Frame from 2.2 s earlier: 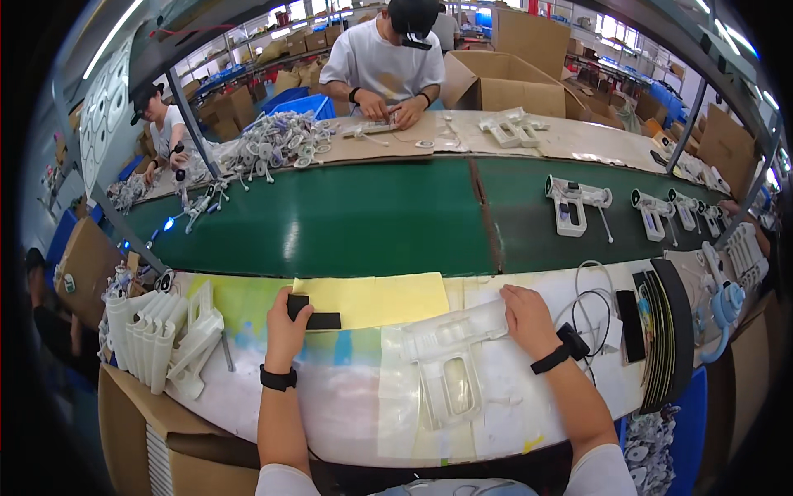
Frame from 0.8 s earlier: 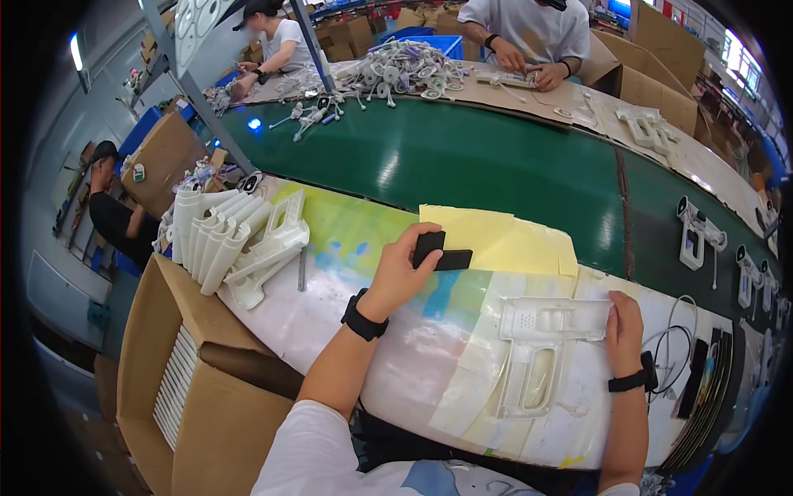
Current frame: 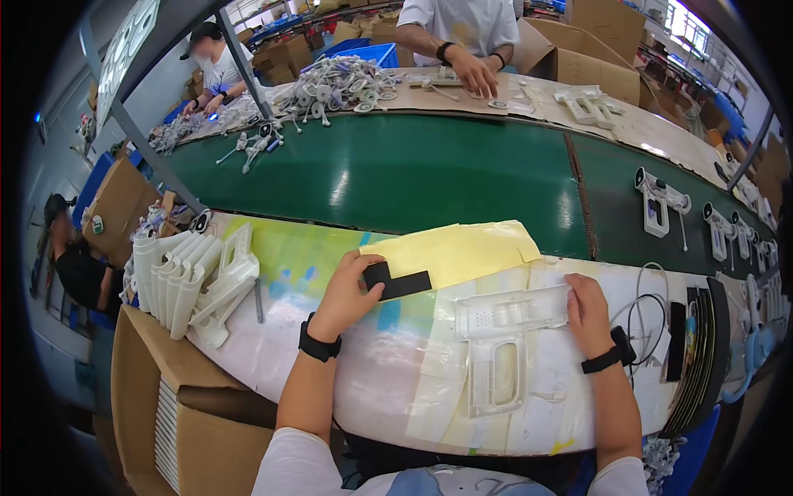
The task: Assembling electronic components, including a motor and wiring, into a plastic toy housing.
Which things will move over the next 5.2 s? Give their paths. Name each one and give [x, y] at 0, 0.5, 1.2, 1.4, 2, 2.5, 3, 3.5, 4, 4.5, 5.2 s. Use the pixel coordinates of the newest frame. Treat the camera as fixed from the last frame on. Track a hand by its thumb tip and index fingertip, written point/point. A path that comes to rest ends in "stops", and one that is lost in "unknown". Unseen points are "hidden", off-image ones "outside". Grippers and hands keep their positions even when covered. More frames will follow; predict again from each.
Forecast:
yellow backing sheet with black foam pads: [449, 255] [452, 256] [453, 257] [454, 257] [455, 256] [456, 259] [453, 259] [450, 259] [456, 265] [453, 266] [465, 263]
left hand: [382, 288]/[382, 260] [387, 291]/[381, 258] [386, 290]/[379, 261] [386, 291]/[379, 261] [386, 294]/[378, 264] [383, 293]/[380, 264] [386, 295]/[377, 266] [396, 299]/[384, 265] stops

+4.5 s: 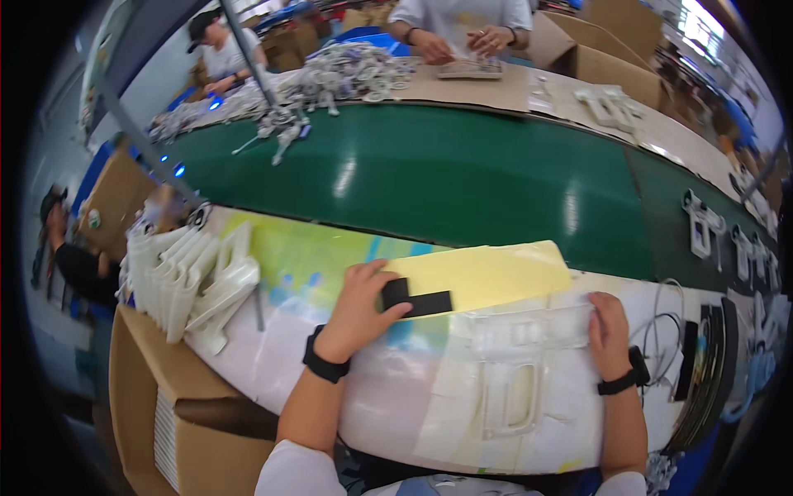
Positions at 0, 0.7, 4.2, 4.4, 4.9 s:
yellow backing sheet with black foam pads: [477, 277] [490, 273] hidden [494, 274] [494, 274]

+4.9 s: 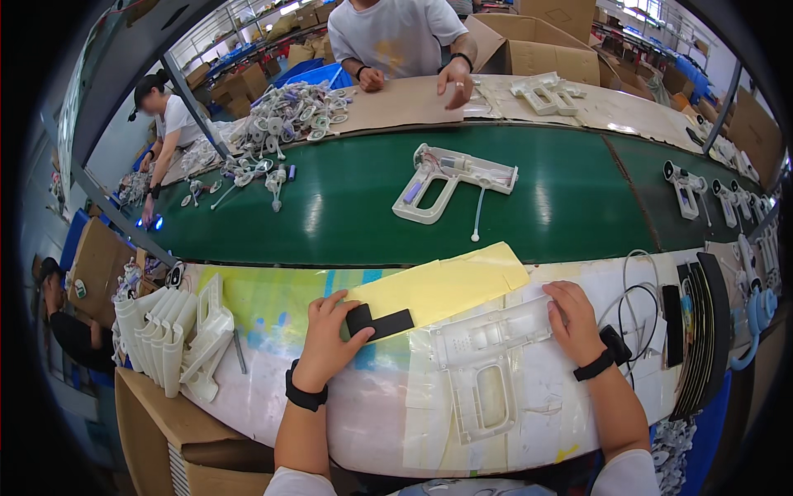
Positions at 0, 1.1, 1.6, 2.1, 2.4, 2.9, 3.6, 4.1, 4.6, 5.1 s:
wired motor and battery assembly: [244, 176] [244, 176] [244, 176] [244, 176] [244, 176] [244, 176] [267, 173] [323, 199] [392, 217] [380, 213]
left hand: [368, 335]/[358, 306] [373, 331]/[362, 302] [377, 338]/[361, 323] [379, 340]/[360, 329] [380, 340]/[359, 333] [293, 247]/[280, 241] [266, 186]/[252, 178] [361, 226]/[364, 203] [341, 238]/[355, 213] [359, 184]/[346, 179]

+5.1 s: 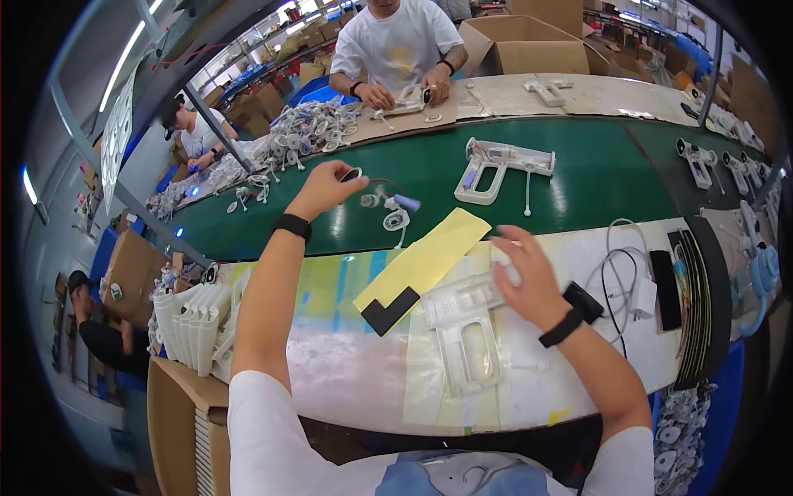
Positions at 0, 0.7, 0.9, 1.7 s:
wired motor and battery assembly: [384, 202] [480, 187] [479, 212] [457, 272]
left hand: [365, 180]/[355, 178] [459, 149]/[461, 117] [445, 199]/[448, 163] [431, 338]/[421, 297]
right hand: [495, 269]/[495, 240] [484, 183]/[485, 174] [512, 173]/[516, 169] [470, 344]/[459, 323]

